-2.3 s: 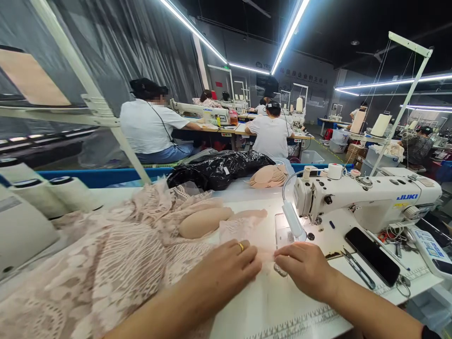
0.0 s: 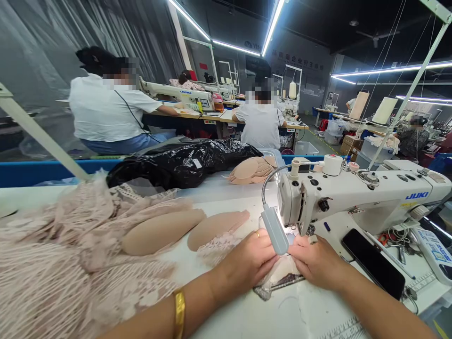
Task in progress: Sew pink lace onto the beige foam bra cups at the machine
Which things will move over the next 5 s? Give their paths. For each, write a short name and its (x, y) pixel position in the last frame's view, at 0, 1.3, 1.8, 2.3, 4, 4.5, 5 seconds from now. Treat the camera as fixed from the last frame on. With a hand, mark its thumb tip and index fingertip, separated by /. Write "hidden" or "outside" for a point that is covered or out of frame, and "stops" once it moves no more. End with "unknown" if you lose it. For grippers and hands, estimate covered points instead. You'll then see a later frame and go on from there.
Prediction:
pink lace piece with mesh: (237, 248) (223, 282) (230, 283) (252, 330) (254, 315) (273, 303) (277, 300)
beige foam bra cup: (277, 264) (244, 282) (245, 285) (254, 331) (262, 311) (274, 290) (281, 281)
right hand: (302, 255)/(290, 261) (261, 286)/(266, 258) (268, 305)/(258, 284) outside/(275, 279) outside/(286, 264) (290, 270)/(285, 278) (303, 253)/(293, 264)

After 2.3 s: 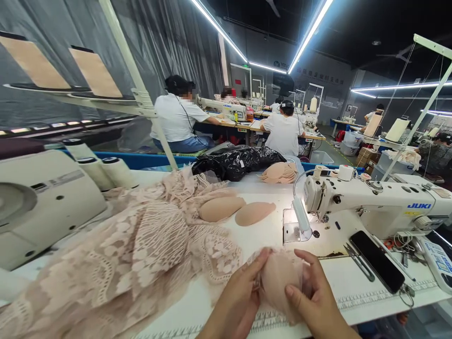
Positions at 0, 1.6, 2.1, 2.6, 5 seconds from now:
pink lace piece with mesh: (278, 280) (281, 269) (291, 271) (293, 272) (303, 249)
beige foam bra cup: (280, 281) (286, 268) (292, 262) (296, 260) (298, 245)
left hand: (271, 249)/(275, 244) (280, 244)/(285, 246) (277, 294)/(281, 305) (279, 277)/(280, 285) unknown
right hand: (289, 287)/(294, 253) (291, 293)/(301, 247) (304, 253)/(300, 258) (315, 243)/(306, 250) (322, 242)/(312, 244)

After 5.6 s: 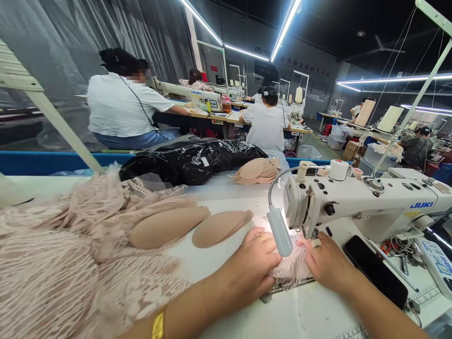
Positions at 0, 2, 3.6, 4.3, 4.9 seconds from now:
pink lace piece with mesh: (290, 264) (288, 261) (277, 242) (274, 225) (258, 225)
beige foam bra cup: (285, 260) (285, 261) (277, 242) (277, 224) (262, 225)
pink lace piece with mesh: (141, 287) (141, 287) (141, 287) (141, 287) outside
right hand: (311, 252)/(304, 260) (309, 251)/(296, 251) (307, 261)/(296, 266) (305, 259)/(293, 265) outside/(235, 310)

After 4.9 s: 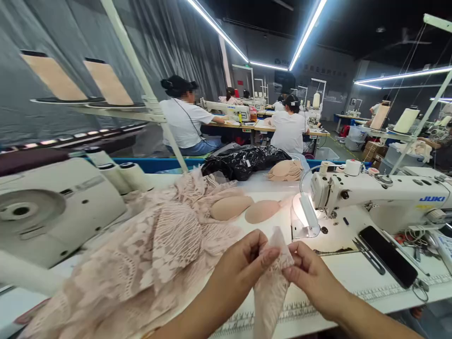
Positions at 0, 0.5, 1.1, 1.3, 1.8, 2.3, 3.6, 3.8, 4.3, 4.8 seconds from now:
pink lace piece with mesh: (272, 281) (281, 286) (266, 272) (275, 285) (270, 280) (272, 284) (275, 223) (276, 221) (275, 221) (283, 217)
beige foam bra cup: (262, 211) (262, 211) (262, 211) (262, 211) (267, 209) (265, 262) (289, 238) (292, 237) (293, 235) (299, 237)
left hand: (279, 246)/(264, 263) (281, 253)/(268, 273) (270, 254)/(265, 250) (272, 267)/(258, 280) (263, 213)/(261, 219) (279, 242)/(272, 250) (292, 245)/(286, 256) (293, 247)/(291, 255) (295, 245)/(299, 249) (300, 237)/(303, 242)
right hand: (281, 271)/(280, 256) (284, 263)/(289, 253) (292, 258)/(299, 262) (302, 236)/(303, 250) (295, 238)/(299, 245) (305, 233)/(301, 239) (310, 241)/(305, 250) (313, 243)/(307, 249) (314, 243)/(304, 247) (317, 242)/(312, 245)

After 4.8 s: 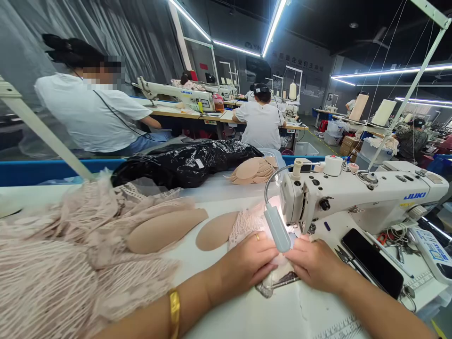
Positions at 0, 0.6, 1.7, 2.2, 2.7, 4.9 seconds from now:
pink lace piece with mesh: (251, 234) (260, 237) (229, 278) outside outside (289, 303)
beige foam bra cup: (272, 259) (277, 260) (226, 290) outside outside (283, 283)
left hand: (273, 259)/(277, 265) (270, 250)/(283, 257) (184, 311)/(201, 292) outside/(228, 318) outside/(228, 308) (270, 305)/(276, 303)
right hand: (296, 259)/(289, 265) (299, 261)/(298, 270) (266, 285)/(273, 251) unknown

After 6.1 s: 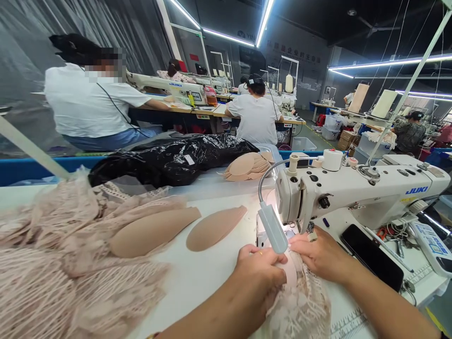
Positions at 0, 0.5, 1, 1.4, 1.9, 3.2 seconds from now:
pink lace piece with mesh: (297, 299) (286, 283) (285, 274) (284, 271) (274, 247) (278, 253)
beige foam bra cup: (286, 277) (282, 266) (281, 260) (281, 258) (274, 247) (278, 257)
right hand: (304, 249)/(293, 260) (308, 251)/(304, 263) (310, 241)/(296, 245) (309, 238)/(296, 241) (291, 256)/(286, 262) (297, 247)/(295, 254)

